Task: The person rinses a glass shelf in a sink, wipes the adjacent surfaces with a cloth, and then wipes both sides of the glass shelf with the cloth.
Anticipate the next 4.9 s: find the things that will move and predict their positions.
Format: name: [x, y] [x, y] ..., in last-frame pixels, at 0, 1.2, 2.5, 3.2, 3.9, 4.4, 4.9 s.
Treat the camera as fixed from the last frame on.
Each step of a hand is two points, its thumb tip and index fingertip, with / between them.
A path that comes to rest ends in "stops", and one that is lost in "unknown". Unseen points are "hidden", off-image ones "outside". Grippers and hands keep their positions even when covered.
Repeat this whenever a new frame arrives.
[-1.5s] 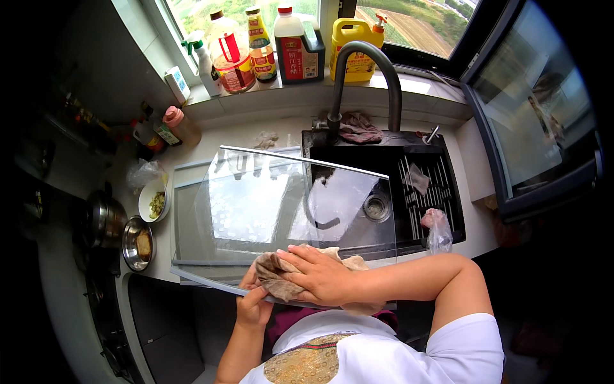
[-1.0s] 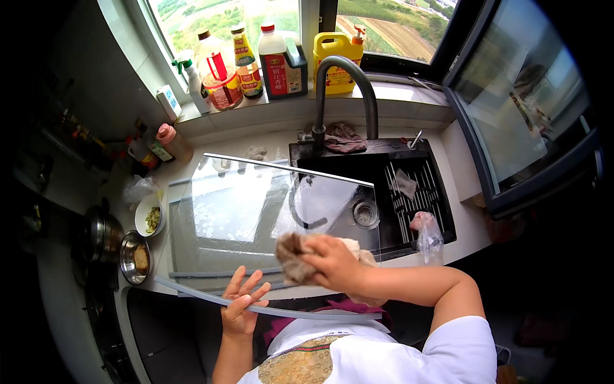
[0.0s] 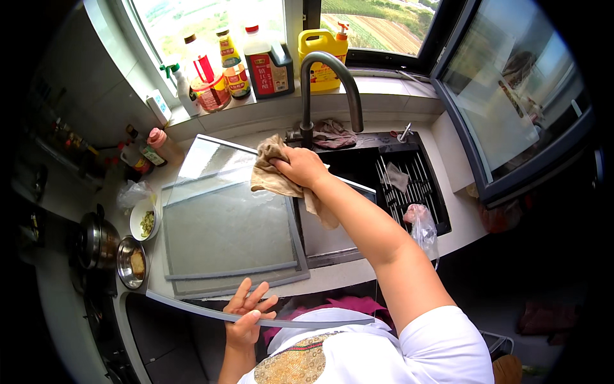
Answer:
clear glass shelf with grey trim: [269, 235] [255, 235] [236, 226] [226, 239] [250, 240] [250, 230] [245, 233]
beige wiping cloth: [276, 173] [283, 264] [164, 209] [273, 251] [330, 273] [251, 285] [358, 221]
left hand: [257, 315]/[248, 279] [245, 313]/[236, 278] [259, 302]/[251, 264] [253, 302]/[245, 269] [239, 305]/[230, 272] [226, 289]/[221, 259] [227, 298]/[218, 266]
right hand: [273, 162]/[280, 157] [301, 276]/[283, 264] [177, 235]/[154, 208] [287, 269]/[280, 254] [343, 290]/[337, 282] [270, 305]/[241, 295] [383, 220]/[357, 204]

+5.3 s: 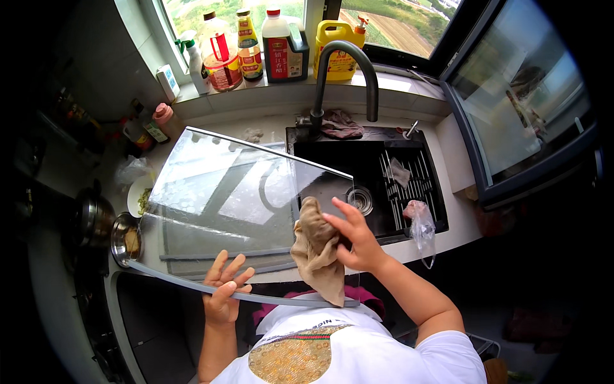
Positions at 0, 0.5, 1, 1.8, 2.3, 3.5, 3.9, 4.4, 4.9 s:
clear glass shelf with grey trim: [249, 221] [249, 223] [246, 218] [242, 215] [227, 210] [242, 228] [240, 233] [223, 219] [219, 208]
beige wiping cloth: [319, 250] [346, 217] [295, 169] [256, 154] [180, 115] [370, 188] [337, 237] [321, 246] [360, 263]
left hand: [231, 285]/[225, 252] [233, 293]/[226, 259] [234, 299]/[225, 260] [240, 299]/[229, 260] [248, 304]/[235, 262] [231, 317]/[216, 278] [228, 319]/[212, 282] [197, 301]/[179, 265] [193, 290]/[177, 254]
right hand: [335, 244]/[327, 216] [337, 249]/[334, 230] [289, 198]/[288, 175] [253, 180]/[250, 159] [183, 151]/[174, 127] [375, 171]/[368, 174] [340, 227]/[334, 222] [326, 237]/[319, 227] [363, 258]/[357, 243]

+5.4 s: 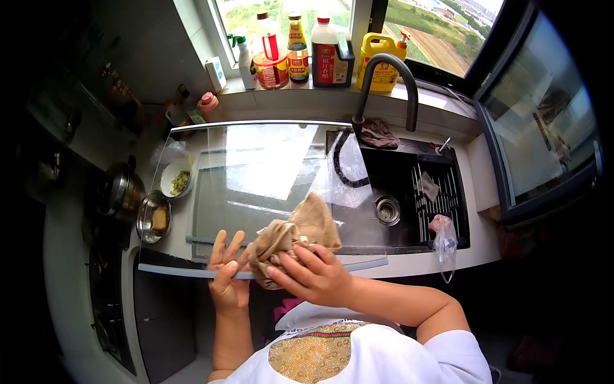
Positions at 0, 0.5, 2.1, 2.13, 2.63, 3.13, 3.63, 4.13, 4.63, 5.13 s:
clear glass shelf with grey trim: [264, 197] [254, 197] [257, 178] [254, 172] [226, 174] [270, 181] [286, 184] [281, 189] [295, 174] [291, 185]
beige wiping cloth: [293, 240] [324, 236] [239, 161] [232, 154] [313, 146] [364, 151] [266, 74] [392, 171] [230, 34] [417, 178]
left hand: [234, 267]/[223, 231] [253, 268]/[237, 233] [158, 201]/[192, 186] [161, 201]/[193, 183] [212, 221]/[232, 195] [230, 257]/[239, 246] [232, 255]/[243, 246] [228, 251]/[240, 244] [236, 247]/[251, 241] [232, 247]/[246, 240]
right hand: [289, 278]/[273, 267] [316, 266]/[305, 253] [265, 179]/[255, 172] [266, 171]/[257, 163] [310, 163]/[306, 131] [356, 152]/[351, 133] [259, 133]/[246, 100] [365, 215]/[364, 196] [212, 87]/[209, 53] [397, 196]/[405, 179]

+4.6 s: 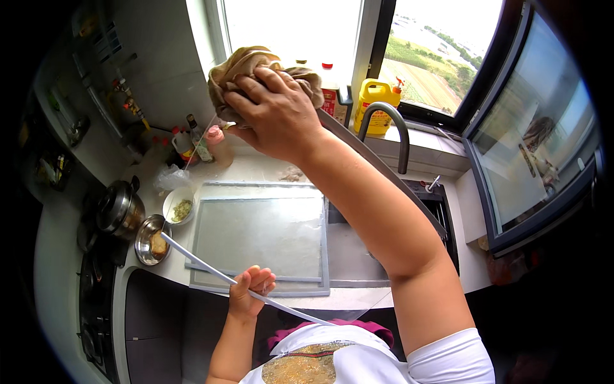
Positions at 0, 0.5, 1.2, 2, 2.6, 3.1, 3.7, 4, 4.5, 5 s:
clear glass shelf with grey trim: [297, 211] [293, 221] [296, 217] [296, 212] [305, 204] [314, 195] [305, 206] [303, 214] [292, 211] [318, 211]
beige wiping cloth: [254, 82] [406, 214] [331, 151] [366, 190] [401, 219] [350, 138] [373, 202] [348, 249] [287, 157] [275, 189]
left hand: [240, 275]/[255, 270] [235, 275]/[248, 269] [241, 276]/[247, 287] [241, 281]/[245, 293] unknown
right hand: [235, 128]/[235, 96] [389, 232]/[396, 216] [283, 162]/[291, 138] [347, 189]/[361, 164] [398, 218]/[404, 199] [253, 125]/[263, 96] [342, 209]/[341, 184] [298, 275]/[289, 260] [211, 167]/[209, 138] [206, 215]/[200, 196]

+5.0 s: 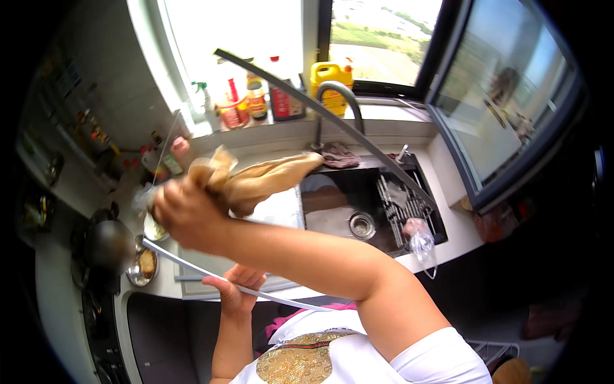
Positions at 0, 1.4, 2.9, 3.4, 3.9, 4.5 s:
clear glass shelf with grey trim: [283, 197] [301, 130] [393, 196] [420, 242] [415, 237] [522, 224]
beige wiping cloth: [235, 182] [388, 205] [483, 248] [468, 255] [460, 239] [460, 239]
left hand: [200, 281]/[241, 280] [209, 233]/[232, 212] [307, 263]/[342, 252] [356, 289]/[385, 282] [348, 289]/[382, 283] [477, 234]/[478, 246]
right hand: [175, 218]/[166, 200] [384, 210]/[397, 189] [488, 244]/[499, 233] [488, 236]/[481, 231] [475, 233]/[476, 231] [541, 280]/[534, 285]

